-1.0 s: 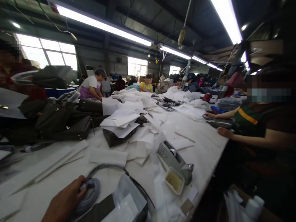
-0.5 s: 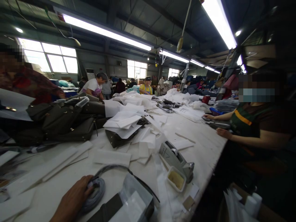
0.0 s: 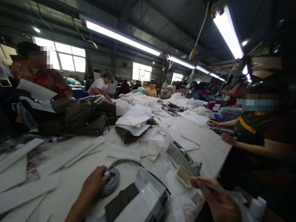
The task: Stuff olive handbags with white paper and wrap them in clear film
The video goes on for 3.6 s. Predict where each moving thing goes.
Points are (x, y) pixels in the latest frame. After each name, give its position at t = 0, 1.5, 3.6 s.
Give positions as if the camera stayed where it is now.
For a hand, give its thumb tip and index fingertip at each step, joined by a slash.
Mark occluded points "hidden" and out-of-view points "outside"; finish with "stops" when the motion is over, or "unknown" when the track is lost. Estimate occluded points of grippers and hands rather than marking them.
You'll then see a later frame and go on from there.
coiled strap in clear film: (110, 181) (107, 175) (92, 180)
strip of clear film: (220, 191) (105, 171) hidden
left hand: (107, 174)/(107, 171) (102, 175)/(104, 171) (99, 165)/(97, 174)
right hand: (192, 183)/(189, 177) (106, 178)/(108, 176) (94, 181)/(95, 179)

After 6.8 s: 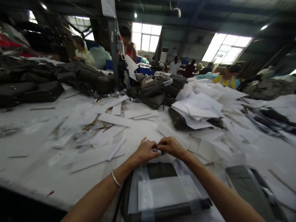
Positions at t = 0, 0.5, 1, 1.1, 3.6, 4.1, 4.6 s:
left hand: (159, 154)/(158, 150) (159, 151)/(156, 149) (158, 148)/(156, 146) (157, 147)/(156, 145) (155, 144)/(155, 143) stops

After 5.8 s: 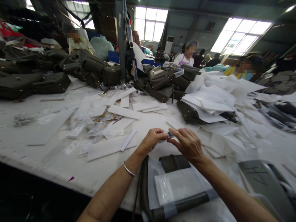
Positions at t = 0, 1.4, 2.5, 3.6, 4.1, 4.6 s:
olive handbag wrapped in paper and film: (177, 184) (177, 184) hidden (189, 182) stops
coiled strap in clear film: (168, 135) (171, 142) stops
small clear plastic sleeve with tag: hidden hidden hidden (112, 117) (103, 101) (131, 112)
left hand: (169, 136)/(167, 136) (146, 163)/(142, 163) (147, 160)/(146, 156) (115, 113)/(113, 113) (110, 95)/(109, 98) (141, 107)/(137, 109)
right hand: (169, 139)/(170, 133) outside/(263, 209) unknown

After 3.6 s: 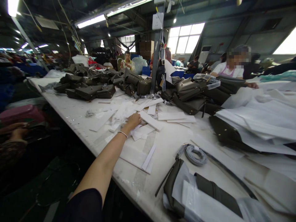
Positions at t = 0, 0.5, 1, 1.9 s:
small clear plastic sleeve with tag: (140, 120) (137, 107) (158, 118) (197, 178)
left hand: (143, 118)/(141, 117) (142, 102)/(141, 104) (167, 114)/(163, 116) (217, 183)/(211, 171)

